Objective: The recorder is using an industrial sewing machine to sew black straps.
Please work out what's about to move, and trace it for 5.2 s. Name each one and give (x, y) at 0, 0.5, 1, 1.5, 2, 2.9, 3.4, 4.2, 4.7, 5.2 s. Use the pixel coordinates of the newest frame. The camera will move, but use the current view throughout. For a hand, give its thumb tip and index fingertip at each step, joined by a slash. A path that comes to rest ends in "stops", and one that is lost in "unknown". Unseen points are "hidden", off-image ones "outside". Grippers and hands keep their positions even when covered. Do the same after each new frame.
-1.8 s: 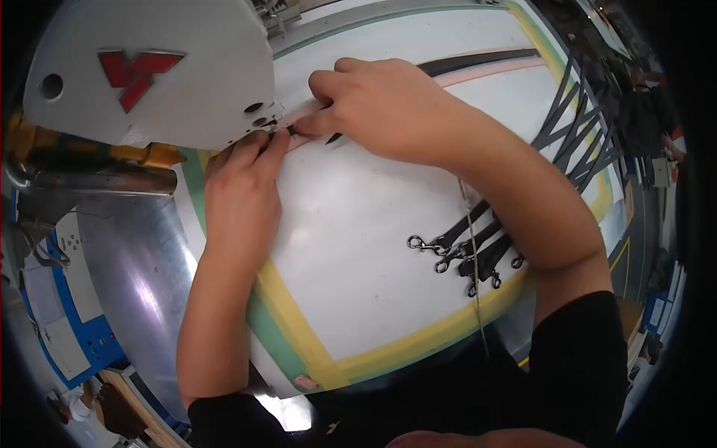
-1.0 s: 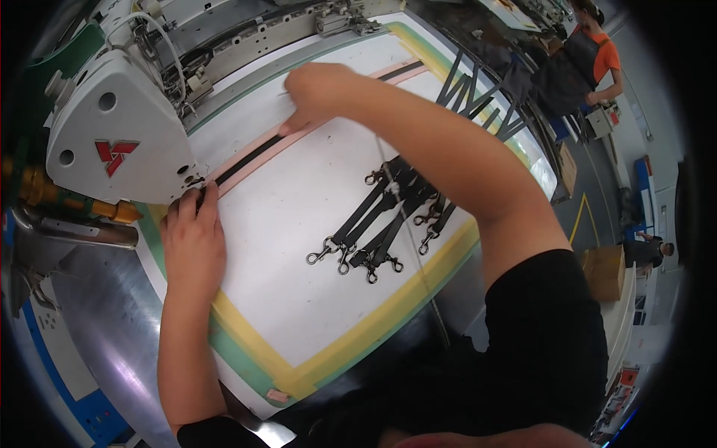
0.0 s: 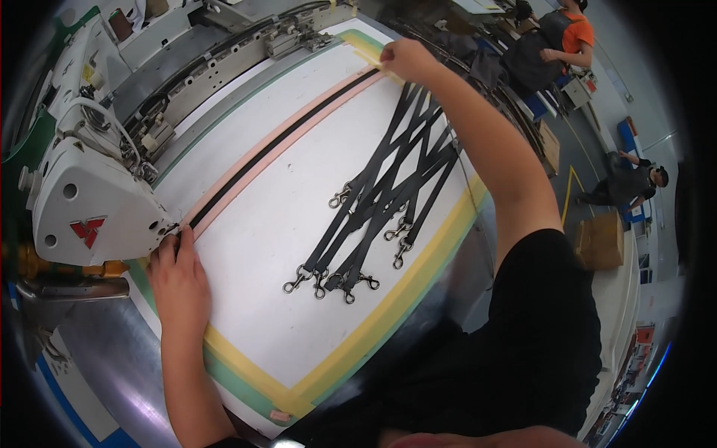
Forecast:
black strap with metal snap hook: (272, 143) (273, 134) (275, 143) (254, 157) stops
left hand: (190, 259)/(184, 229) (197, 240)/(183, 209) (195, 253)/(183, 230) (204, 259)/(186, 239) (210, 269)/(193, 255) (216, 261)/(183, 232) stops
right hand: (385, 66)/(383, 62) (373, 83)/(370, 81) (223, 222)/(223, 217) (226, 219)/(218, 220) (222, 220)/(205, 216) (225, 222)/(219, 218) (226, 223)/(217, 219) (224, 222)/(218, 220) (223, 222)/(218, 220) (229, 228)/(229, 224)

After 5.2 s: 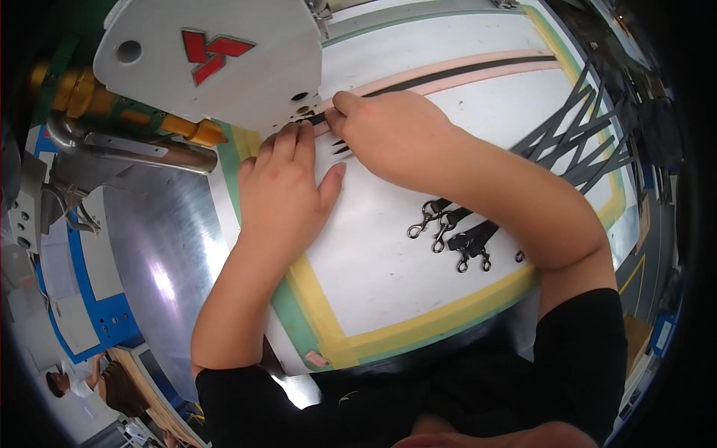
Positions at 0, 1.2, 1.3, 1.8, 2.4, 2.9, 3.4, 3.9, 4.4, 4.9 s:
black strap with metal snap hook: (423, 80) (435, 76) (420, 76) (406, 80) (409, 79) (403, 79) (395, 82) (395, 82) (414, 76) (419, 77)
left hand: (330, 169)/(304, 124) (332, 156)/(306, 136) (326, 160)/(299, 133) (347, 152)/(301, 119) (402, 131)/(364, 93) (400, 131)/(359, 95) (477, 116)/(427, 73) (508, 108)/(463, 67) (507, 108)/(461, 65) (527, 103)/(487, 61)
right hand: (365, 141)/(365, 138) (369, 107)/(349, 97) (371, 110)/(346, 103) (455, 90)/(423, 78) (445, 96)/(424, 86) (525, 75)/(496, 62) (526, 75)/(498, 63) (523, 70)/(499, 61) (539, 72)/(512, 61) (535, 75)/(514, 62)

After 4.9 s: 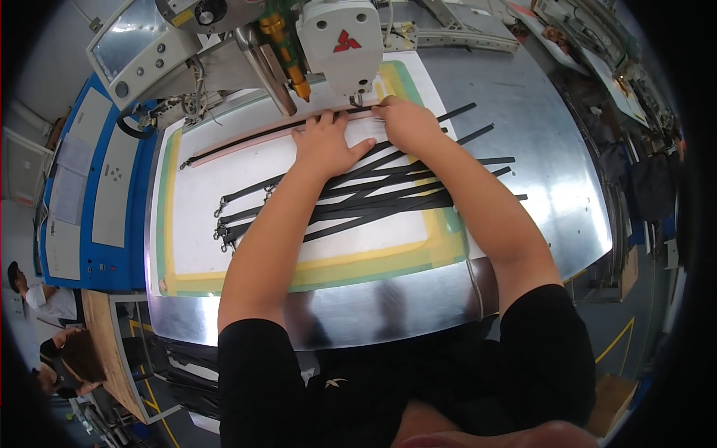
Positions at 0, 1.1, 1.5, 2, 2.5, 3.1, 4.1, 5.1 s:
black strap with metal snap hook: (276, 130) (286, 122) (304, 114) (304, 118) (304, 114) (317, 110) (290, 125) (272, 128)
left hand: (371, 144)/(344, 114) (319, 128)/(300, 122) (265, 140)/(251, 133) (252, 146)/(236, 145) (257, 142)/(242, 141) (262, 142)/(250, 140) (229, 152)/(215, 149) (231, 165)/(217, 151)
right hand: (393, 120)/(377, 112) (415, 104)/(395, 93) (439, 103)/(416, 92) (431, 101)/(419, 90) (424, 92)/(419, 83) (444, 101)/(438, 89) (382, 111)/(384, 104) (387, 128)/(383, 114)

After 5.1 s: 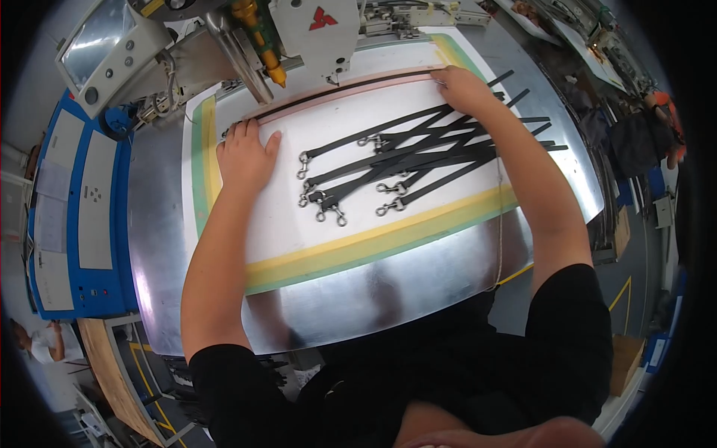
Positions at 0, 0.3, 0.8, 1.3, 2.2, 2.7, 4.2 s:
black strap with metal snap hook: (325, 93) (320, 93) (347, 86) (349, 85) (382, 80) (388, 75) (375, 76)
bunch of black straps with snap hooks: (431, 160) (417, 162) (395, 161) (419, 153) stops
black strap with metal snap hook: (403, 119) (403, 119) (396, 144) (395, 136) stops
left hand: (274, 137)/(251, 123) (262, 151)/(248, 127) (291, 138)/(278, 112) (263, 136)/(255, 116) (269, 132)/(264, 107) (272, 123)/(267, 101) (290, 121)/(281, 96)
right hand: (441, 93)/(433, 81) (450, 200)/(417, 133) (403, 174)/(396, 145) (311, 136)/(315, 119) (291, 124)/(288, 117) (297, 118)/(295, 110) (311, 108)/(304, 101)

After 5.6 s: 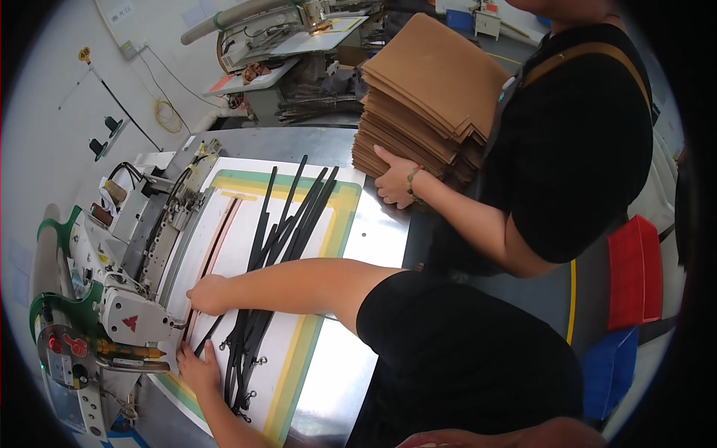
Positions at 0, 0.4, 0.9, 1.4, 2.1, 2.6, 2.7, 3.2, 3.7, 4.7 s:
black strap with metal snap hook: (210, 263) (206, 277) (202, 290) (199, 302) (203, 304) (201, 322) (205, 321) (210, 350) (202, 352) (198, 365)
left hand: (207, 345)/(182, 343) (199, 342)/(183, 346) (205, 333)/(188, 340) (212, 329)/(191, 337) (217, 323)/(197, 332) (224, 318)/(201, 325) (226, 315)/(202, 324) (240, 308)/(213, 317) (242, 288)/(211, 299) (189, 432)/outside
right hand: (202, 308)/(201, 302) (217, 274)/(216, 272) (219, 282)/(215, 280) (219, 286)/(214, 284) (236, 245)/(232, 247) (237, 255)/(231, 255) (238, 255)/(231, 255) (237, 263)/(239, 262) (265, 211)/(255, 214) (258, 227)/(252, 227)

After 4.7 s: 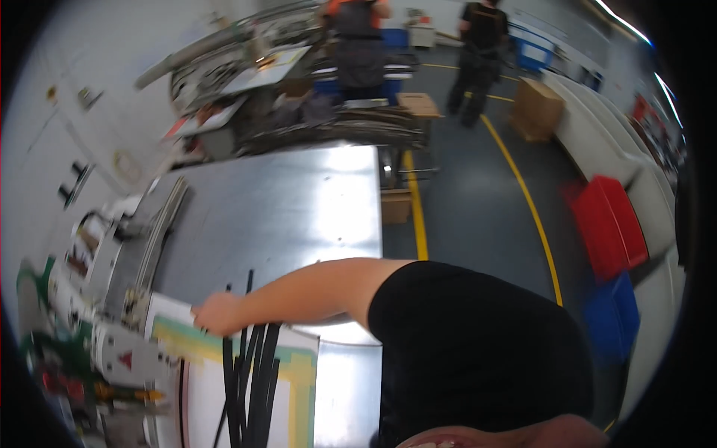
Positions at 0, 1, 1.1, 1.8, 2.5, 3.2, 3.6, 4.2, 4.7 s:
black strap with metal snap hook: (181, 420) outside outside outside hidden outside outside hidden hidden
bunch of black straps with snap hooks: (252, 398) (252, 398) (252, 398) (246, 412) (235, 416) (235, 412) (234, 411) (243, 403) (244, 420)
thread snips on a cord: hidden (192, 363) (193, 362) hidden hidden hidden hidden hidden (250, 403)
left hand: outside outside outside (234, 442)/(227, 442) unknown
right hand: (215, 329)/(210, 325) (202, 360)/(194, 361) (202, 359)/(194, 360) (266, 374)/(253, 375) (259, 366)/(246, 369) (256, 361)/(243, 362) (256, 361)/(243, 363) (274, 363)/(259, 363) (252, 404)/(253, 398)

